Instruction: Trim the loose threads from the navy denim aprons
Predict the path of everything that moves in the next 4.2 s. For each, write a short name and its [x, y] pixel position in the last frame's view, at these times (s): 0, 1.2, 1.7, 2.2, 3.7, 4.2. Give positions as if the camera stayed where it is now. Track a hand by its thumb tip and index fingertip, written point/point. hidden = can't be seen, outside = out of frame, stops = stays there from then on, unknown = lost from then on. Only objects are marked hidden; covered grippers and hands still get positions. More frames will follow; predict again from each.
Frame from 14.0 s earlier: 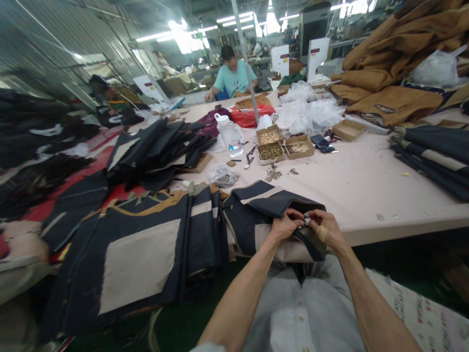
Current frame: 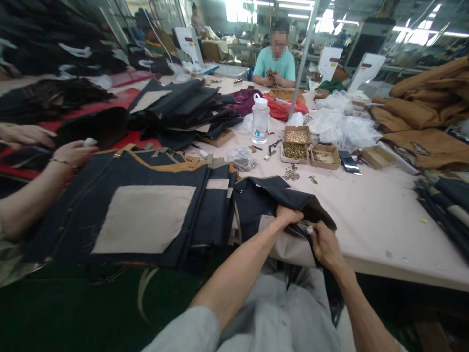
navy denim apron with beige pocket and olive lining: [281, 215] [280, 214] [280, 214] [282, 213] [313, 226] [320, 215]
left hand: [299, 213]/[298, 211] [302, 212]/[302, 201] [300, 212]/[301, 205] [302, 220]/[302, 217] [310, 181]/[311, 177] [321, 178]/[330, 164]

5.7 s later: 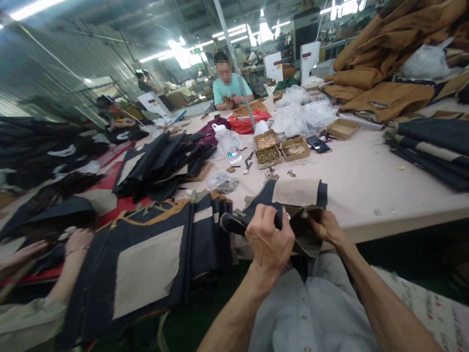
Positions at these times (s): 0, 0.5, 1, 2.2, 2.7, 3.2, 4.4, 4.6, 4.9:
navy denim apron with beige pocket and olive lining: [284, 209] [279, 212] [278, 213] [276, 209] [277, 205] [271, 209] stops
left hand: [281, 212]/[281, 222] [317, 253]/[324, 251] [291, 229]/[294, 229] [298, 219]/[296, 220] [297, 219]/[293, 213] [293, 222]/[292, 217] stops
right hand: [307, 216]/[308, 217] [297, 207]/[303, 210] [312, 217]/[313, 214] [309, 220]/[309, 222] [310, 219]/[311, 222] [306, 200]/[307, 200] [284, 175]/[285, 177] stops

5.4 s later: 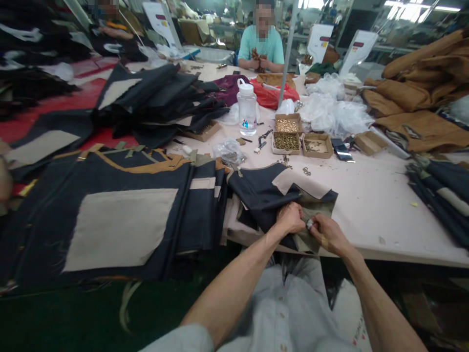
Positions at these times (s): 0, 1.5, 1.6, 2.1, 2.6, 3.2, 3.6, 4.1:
left hand: [299, 225]/[302, 220] [296, 222]/[296, 218] [297, 222]/[296, 217] [295, 225]/[301, 219] [297, 221]/[297, 216] [296, 221]/[298, 216] [306, 210]/[305, 218] [308, 228]/[305, 218]
right hand: [312, 227]/[313, 228] [309, 221]/[309, 217] [309, 221]/[308, 217] [315, 237]/[311, 233] [324, 181]/[323, 180] [307, 171]/[307, 172] [312, 223]/[306, 221] [312, 225]/[306, 223]

